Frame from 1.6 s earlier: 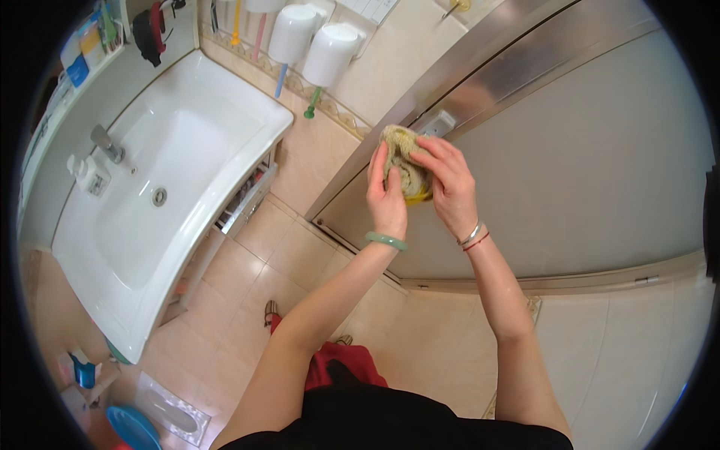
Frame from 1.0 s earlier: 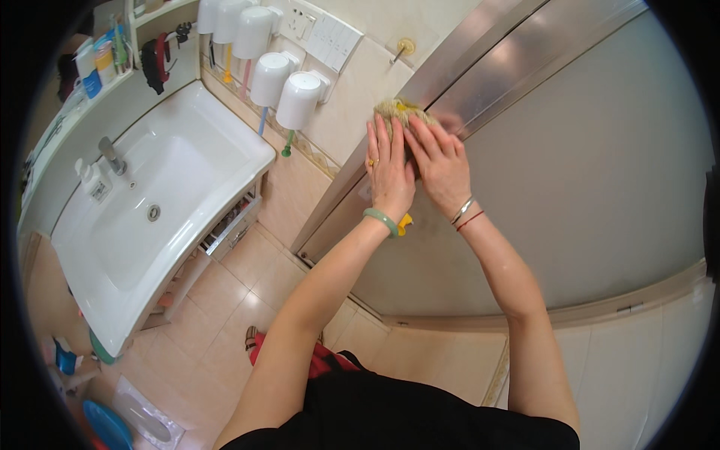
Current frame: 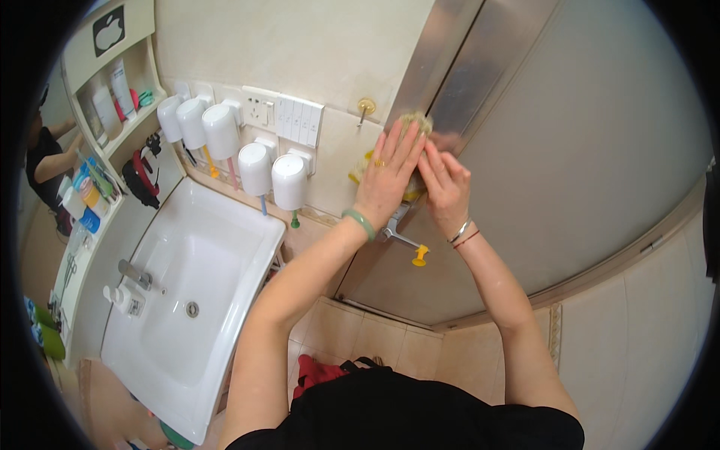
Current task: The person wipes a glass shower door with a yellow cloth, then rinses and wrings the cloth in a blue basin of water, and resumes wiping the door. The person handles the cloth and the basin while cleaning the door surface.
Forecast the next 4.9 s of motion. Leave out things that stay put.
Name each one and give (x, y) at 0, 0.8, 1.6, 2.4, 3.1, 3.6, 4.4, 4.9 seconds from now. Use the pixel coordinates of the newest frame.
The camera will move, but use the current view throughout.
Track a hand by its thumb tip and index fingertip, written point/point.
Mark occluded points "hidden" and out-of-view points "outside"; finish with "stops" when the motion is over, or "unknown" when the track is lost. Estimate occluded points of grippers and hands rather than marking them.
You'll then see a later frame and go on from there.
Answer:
yellow and beige cloth: (407, 155) (433, 90) (409, 144) (449, 120) (492, 56) (484, 71) (477, 89) (405, 161)
left hand: (412, 165)/(424, 134) (440, 98)/(461, 57) (405, 154)/(416, 116) (443, 118)/(466, 85) (494, 44)/(529, 16) (481, 63)/(509, 30) (495, 40)/outside (400, 171)/(389, 141)
right hand: (428, 173)/(422, 152) (454, 116)/(453, 85) (425, 162)/(422, 135) (461, 141)/(462, 112) (507, 75)/(515, 40) (494, 92)/(497, 59) (488, 58)/(506, 24) (424, 174)/(407, 158)

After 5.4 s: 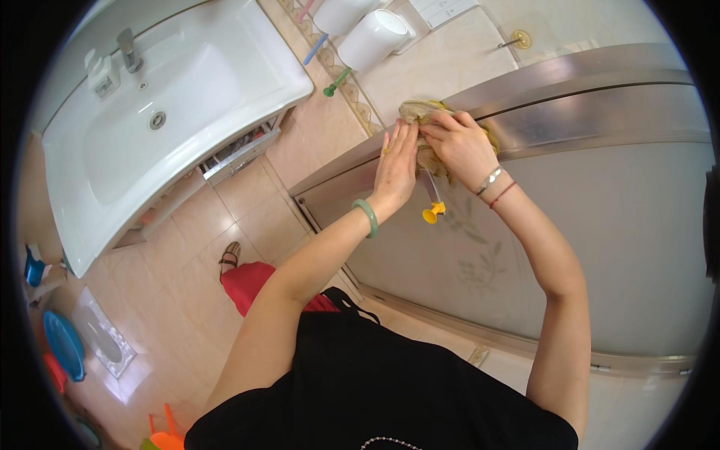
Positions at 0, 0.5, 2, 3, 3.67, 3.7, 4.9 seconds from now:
yellow and beige cloth: (430, 135) (397, 143) (344, 172) (319, 185) (308, 192) (309, 191) (319, 189)
left hand: (415, 150)/(413, 122) (394, 160)/(381, 135) (360, 182)/(342, 174) (332, 186)/(327, 187) (318, 189)/(312, 191) (319, 188)/(313, 190) (338, 185)/(328, 184)
right hand: (440, 148)/(434, 136) (400, 148)/(399, 144) (346, 181)/(339, 178) (321, 190)/(314, 187) (308, 193)/(307, 192) (308, 193)/(307, 192) (322, 192)/(321, 190)

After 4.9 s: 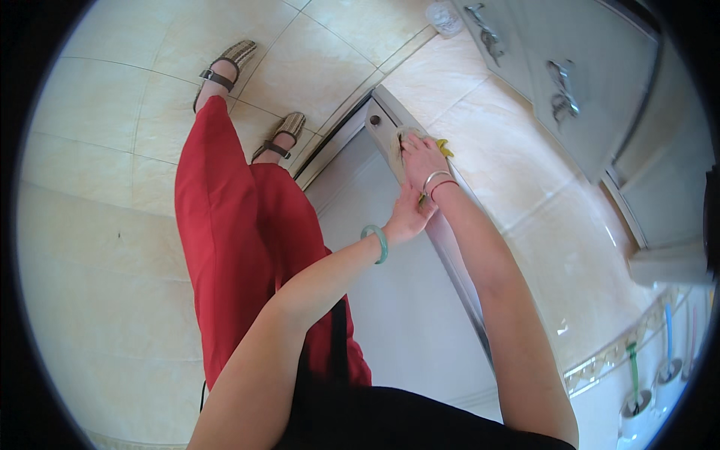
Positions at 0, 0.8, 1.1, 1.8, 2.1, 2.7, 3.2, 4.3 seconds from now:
yellow and beige cloth: (414, 157) (486, 298) (510, 349) (537, 385) (540, 415) outside hidden hidden
left hand: (438, 205)/(428, 176) (504, 362)/(501, 320) (508, 398)/(515, 379) (562, 409)/(557, 385) outside/(568, 409) unknown
right hand: (408, 162)/(406, 154) (475, 294)/(468, 290) (498, 343)/(495, 339) (561, 361)/(557, 346) (570, 397)/(556, 396) unknown

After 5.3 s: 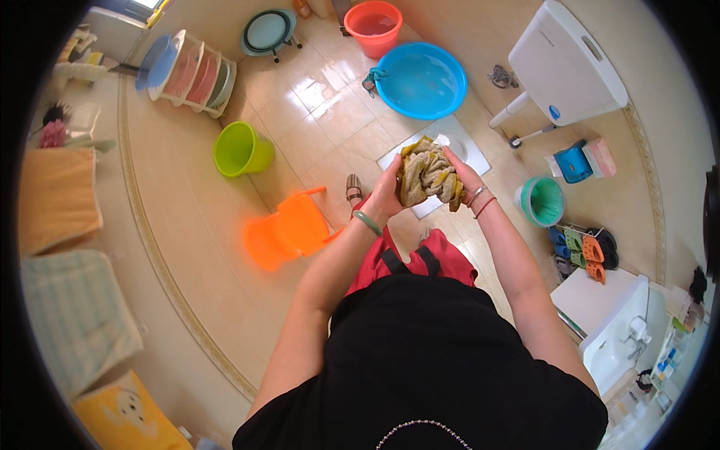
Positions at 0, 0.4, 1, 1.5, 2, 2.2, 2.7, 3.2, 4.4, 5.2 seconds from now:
yellow and beige cloth: (429, 174) (382, 128) (389, 100) (405, 87) (414, 89) (413, 93) (414, 80) (412, 72) (410, 72) (411, 86)
left hand: (398, 153)/(422, 155) (361, 106)/(383, 113) (378, 77)/(392, 88) (399, 71)/(399, 78) (406, 85)/(413, 75) (407, 89)/(417, 83) (418, 77)/(420, 83) (413, 71)/(413, 76) (417, 71)/(419, 76) (410, 74)/(411, 75)
right hand: (445, 147)/(427, 156) (403, 108)/(389, 117) (411, 91)/(405, 102) (418, 90)/(420, 95) (410, 98)/(428, 99) (404, 99)/(419, 97) (401, 77)/(406, 72) (405, 61)/(408, 64) (395, 61)/(400, 63) (419, 95)/(422, 100)

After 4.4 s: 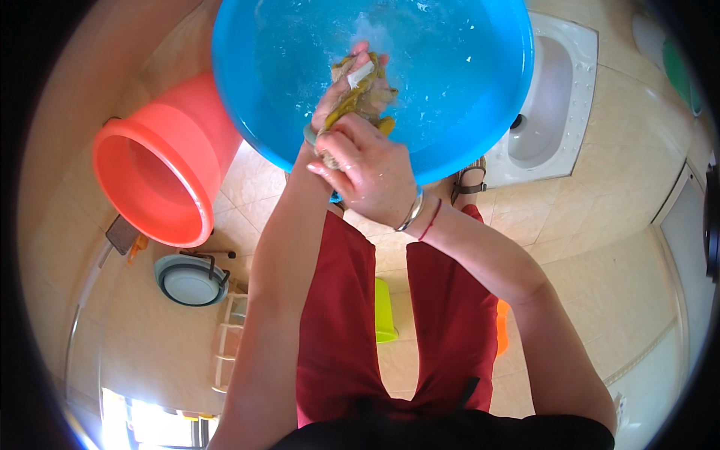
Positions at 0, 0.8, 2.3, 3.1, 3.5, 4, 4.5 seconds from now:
yellow and beige cloth: (358, 99) (368, 72) (375, 68) (373, 116) (397, 150) (416, 162) (426, 138)
left hand: (354, 63)/(365, 54) (335, 66)/(330, 56) (335, 62)/(330, 54) (348, 67)/(381, 69) (387, 92)/(433, 91) (337, 62)/(453, 99) (436, 84)/(389, 62)
right hand: (314, 163)/(326, 148) (400, 59)/(413, 55) (409, 57)/(416, 56) (366, 166)/(374, 146) (385, 93)/(380, 78) (456, 69)/(398, 64) (502, 72)/(450, 41)

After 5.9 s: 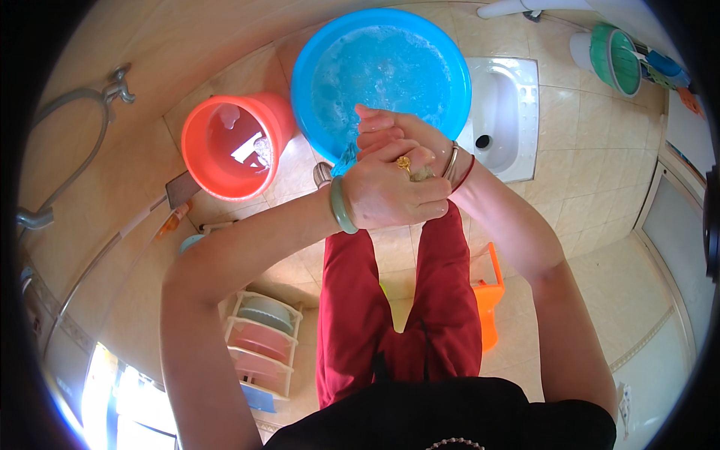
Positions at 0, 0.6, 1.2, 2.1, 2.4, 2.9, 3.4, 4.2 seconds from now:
yellow and beige cloth: (419, 171) (392, 177) hidden hidden (509, 320) hidden hidden hidden
left hand: (411, 190)/(417, 199) (401, 226)/(397, 228) (382, 238)/(389, 245) (531, 335)/(526, 357) (478, 387)/(488, 366) unknown
right hand: (363, 108)/(391, 124) (338, 137)/(374, 148) (352, 121)/(381, 145) (493, 131)/(443, 141) (625, 206)/(545, 177) unknown

